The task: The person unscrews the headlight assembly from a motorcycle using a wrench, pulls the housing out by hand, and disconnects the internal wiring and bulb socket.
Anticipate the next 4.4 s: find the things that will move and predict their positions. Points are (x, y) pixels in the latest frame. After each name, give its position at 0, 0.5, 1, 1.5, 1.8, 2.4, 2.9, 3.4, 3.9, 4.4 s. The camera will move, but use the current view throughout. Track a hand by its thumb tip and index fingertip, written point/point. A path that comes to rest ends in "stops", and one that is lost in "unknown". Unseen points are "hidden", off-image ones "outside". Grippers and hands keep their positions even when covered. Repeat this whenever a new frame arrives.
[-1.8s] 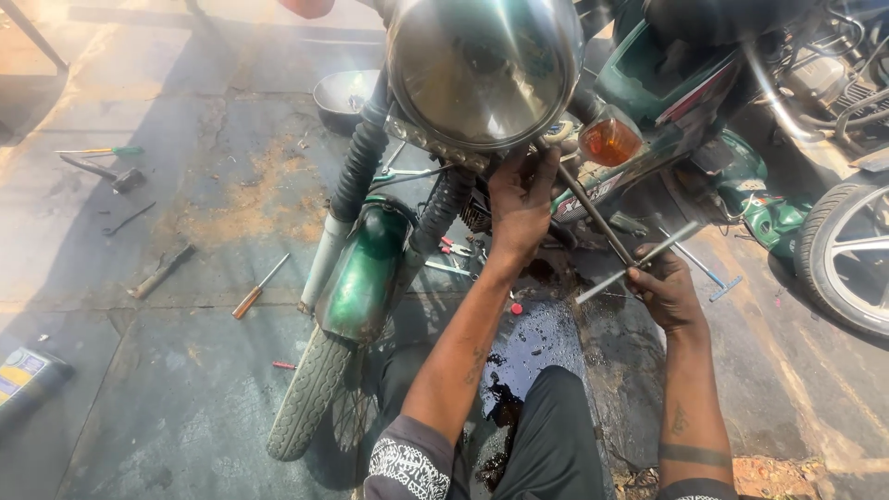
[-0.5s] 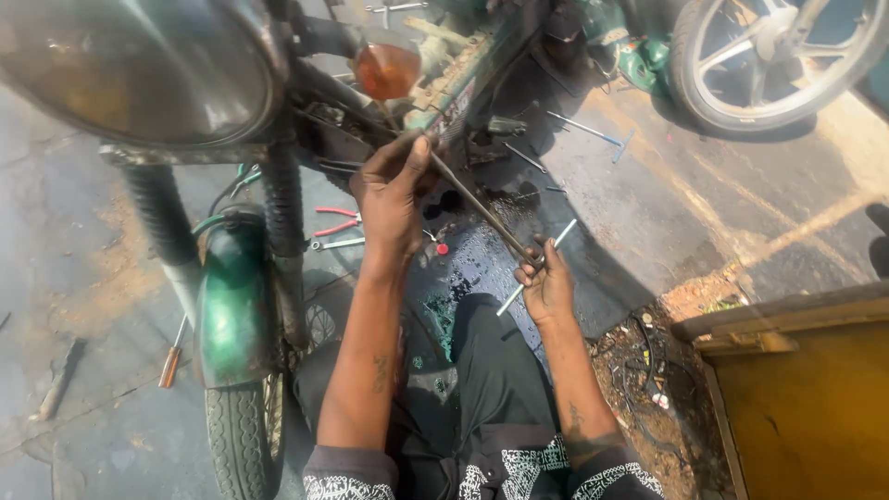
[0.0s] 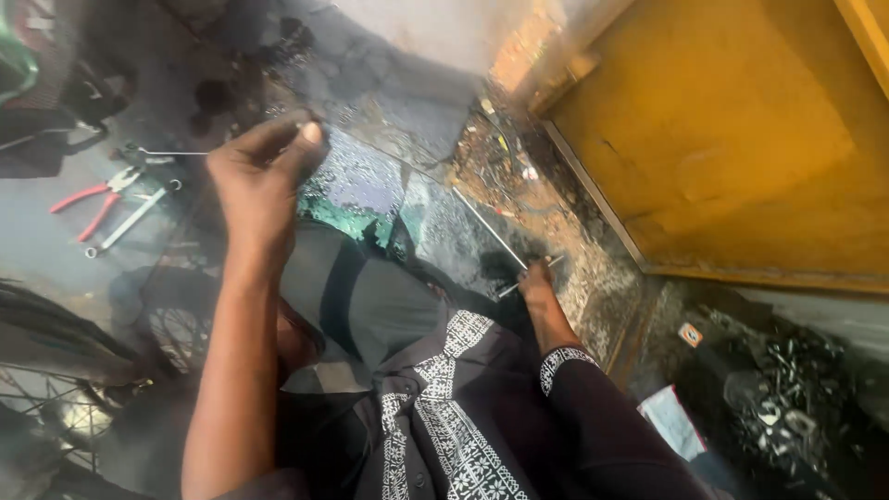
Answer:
metal T-handle socket wrench: (497, 237) (598, 216) (674, 234) (674, 234) (674, 234) hidden hidden hidden hidden hidden
left hand: (316, 133)/(311, 119) (558, 234)/(555, 217) (621, 306)/(638, 295) (605, 255)/(618, 227) (585, 237)/(596, 208) (299, 158)/(272, 136) outside outside outside outside
right hand: (541, 240)/(528, 245) (587, 228)/(577, 227) (662, 314)/(652, 301) (740, 462)/(756, 469) (760, 456)/(787, 461) (458, 162)/(463, 154) outside outside outside outside

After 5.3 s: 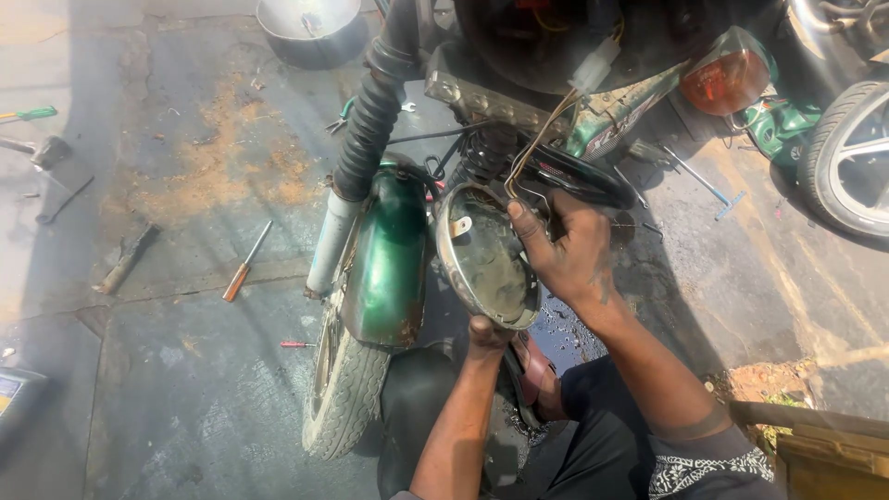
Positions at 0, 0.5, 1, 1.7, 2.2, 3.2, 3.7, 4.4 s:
round chrome-rimmed headlight unit: (489, 257) (490, 260) (499, 266) (506, 266) (511, 255) (492, 256) (515, 244) (533, 252)
white bulb socket with wires: hidden hidden (547, 240) hidden hidden (525, 241) (552, 243) (568, 246)
left hand: (480, 322)/(496, 248) (462, 312)/(490, 251) (510, 342)/(502, 274) (494, 312)/(517, 261) (478, 273)/(519, 240) (420, 260)/(475, 220) (472, 254)/(496, 243) (511, 264)/(515, 252)
right hand: (509, 208)/(534, 220) (519, 224)/(547, 240) (544, 217)/(554, 247) (545, 219)/(554, 251) (547, 208)/(558, 223) (517, 261)/(525, 212) (514, 265)/(549, 200) (543, 235)/(566, 223)

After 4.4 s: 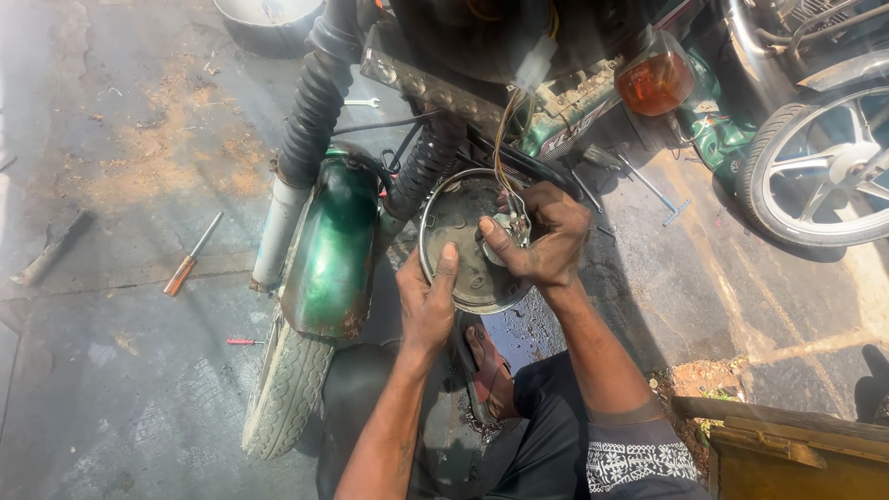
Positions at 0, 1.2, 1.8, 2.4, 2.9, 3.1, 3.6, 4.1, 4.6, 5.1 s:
round chrome-rimmed headlight unit: (476, 240) (415, 255) (406, 252) (413, 263) (415, 261) (416, 263) (437, 260) (435, 259) (433, 242) (427, 242)
white bulb socket with wires: (507, 233) (448, 227) (433, 234) (449, 237) (451, 236) (448, 245) (478, 245) (469, 252) (452, 242) (460, 244)
left hand: (452, 251)/(460, 240) (394, 299)/(430, 233) (359, 299)/(418, 235) (400, 323)/(427, 250) (394, 323)/(424, 250) (376, 317)/(425, 244) (382, 308)/(442, 242) (370, 274)/(445, 215) (341, 267)/(391, 213) (348, 288)/(412, 219)
right hand: (485, 223)/(510, 213) (450, 261)/(475, 231) (438, 271)/(470, 245) (456, 260)/(474, 235) (459, 266)/(480, 239) (458, 289)/(475, 218) (448, 268)/(479, 227) (461, 291)/(472, 227) (457, 303)/(482, 219) (446, 292)/(482, 215)

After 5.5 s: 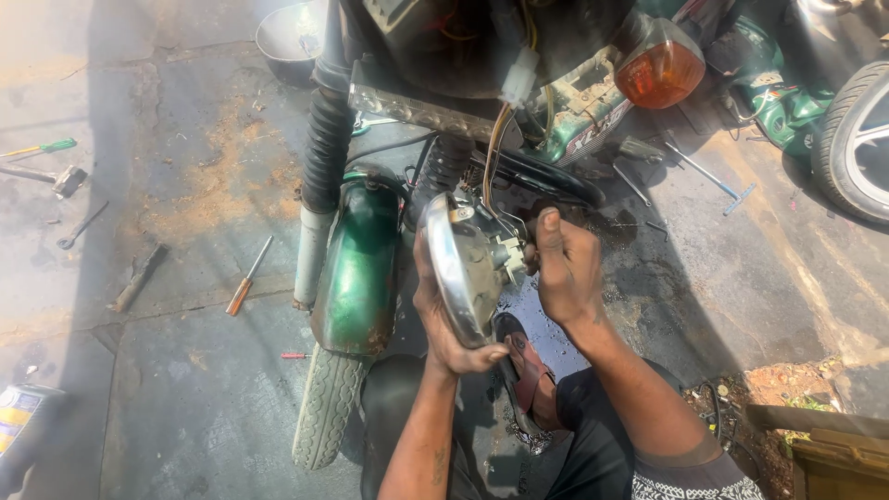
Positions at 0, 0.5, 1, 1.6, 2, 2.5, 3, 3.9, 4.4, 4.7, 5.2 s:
round chrome-rimmed headlight unit: (464, 269) (476, 279) (485, 290) (471, 268) (468, 266) (456, 272) (421, 278) (474, 230) (476, 223) (468, 224) (466, 239)
white bulb socket with wires: (514, 258) (521, 267) hidden hidden hidden hidden (454, 263) (489, 245) (484, 243) (487, 243) (518, 251)
left hand: (502, 351)/(432, 238) (519, 386)/(436, 240) (542, 380)/(433, 256) (509, 332)/(437, 226) (495, 327)/(427, 209) (487, 324)/(406, 210) (372, 306)/(423, 239) (441, 199)/(447, 204) (465, 208)/(454, 193) (464, 200)/(441, 202) (440, 211)/(427, 222)
right hand: (542, 217)/(539, 262) (513, 223)/(520, 272) (532, 236)/(541, 274) (495, 216)/(495, 251) (500, 214)/(500, 248) (492, 211)/(490, 229) (459, 282)/(466, 231) (463, 271)/(497, 210) (463, 269)/(488, 218) (465, 265)/(490, 223) (528, 238)/(518, 189)

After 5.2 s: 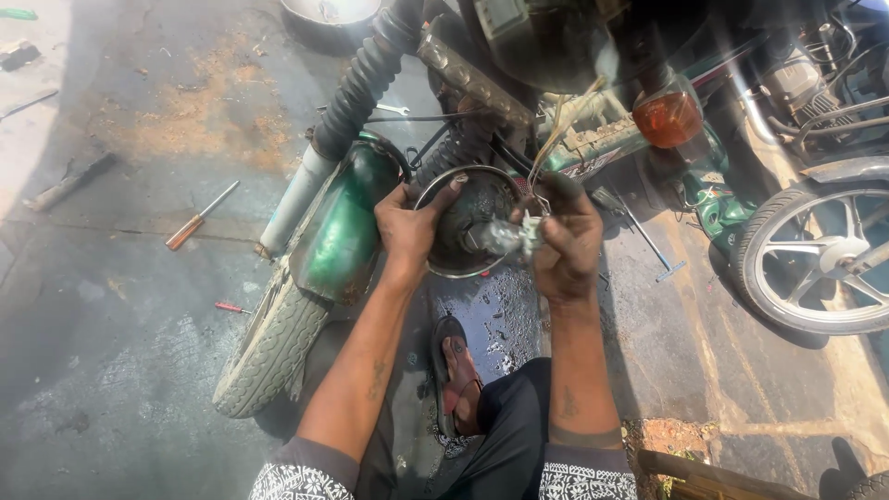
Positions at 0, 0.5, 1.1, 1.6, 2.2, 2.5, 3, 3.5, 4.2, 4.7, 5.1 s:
round chrome-rimmed headlight unit: (469, 221) (494, 265) (502, 265) (81, 454) (197, 431) (204, 440) (233, 432) stops
white bulb socket with wires: (529, 235) (594, 244) (607, 239) (576, 252) (550, 235) (516, 208) (498, 227) (495, 200) (494, 232) (480, 221) (471, 219)
glass headlight bulb: (497, 237) (586, 269) (597, 263) (574, 278) (548, 258) (515, 230) (518, 248) (514, 211) (513, 245) (493, 242) (495, 237)
left hand: (454, 188)/(436, 197) (488, 229)/(475, 233) (472, 229)/(470, 237) (22, 488)/(45, 480) (176, 440)/(203, 423) (191, 445)/(168, 466) (474, 246)/(469, 204) (490, 213)/(491, 184) (488, 206)/(488, 217) (485, 212)/(482, 205) (476, 205)/(465, 214)
right hand: (545, 223)/(543, 180) (618, 219)/(597, 192) (651, 223)/(611, 191) (625, 220)/(569, 216) (602, 200)/(541, 184) (569, 181)/(519, 179) (523, 187)/(492, 202) (561, 186)/(509, 208) (508, 223)/(516, 221) (494, 224)/(479, 225) (527, 232)/(531, 217)

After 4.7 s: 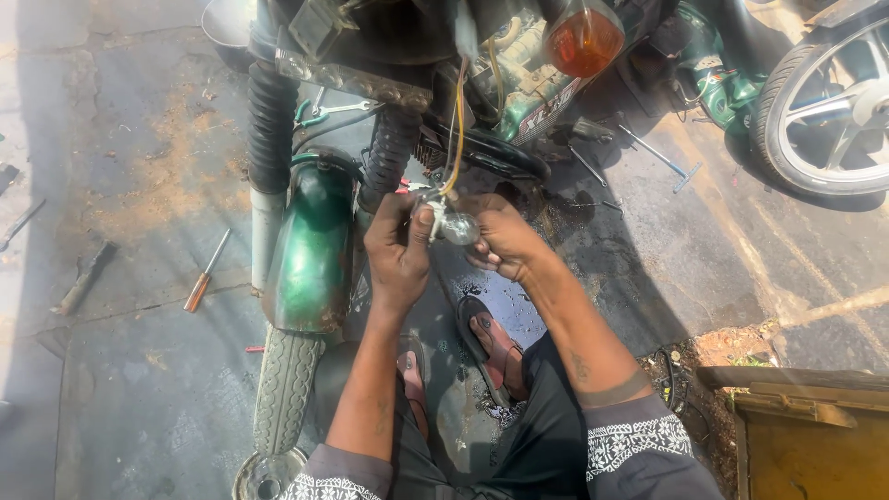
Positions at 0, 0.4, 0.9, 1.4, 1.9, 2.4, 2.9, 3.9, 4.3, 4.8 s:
white bulb socket with wires: (435, 214) (421, 217) (434, 210) (459, 212) (452, 215) (450, 210) (448, 210) (399, 213) (404, 218) (399, 230)
glass headlight bulb: (461, 228) (450, 227) (463, 222) (487, 218) hidden hidden hidden (554, 235) (581, 245) (536, 232)
left hand: (428, 208)/(428, 200) (419, 203)/(416, 212) (435, 209)/(425, 197) (463, 223)/(447, 190) (455, 223)/(446, 193) (451, 218)/(441, 192) (453, 215)/(438, 190) (393, 215)/(401, 195) (375, 213)/(405, 203) (364, 215)/(410, 203)
right hand: (455, 210)/(442, 215) (472, 216)/(479, 196) (460, 187)/(454, 220) (501, 171)/(466, 200) (476, 192)/(481, 221) (478, 186)/(472, 221) (474, 185)/(466, 209) (551, 198)/(534, 247) (568, 208)/(555, 260) (539, 200)/(514, 242)

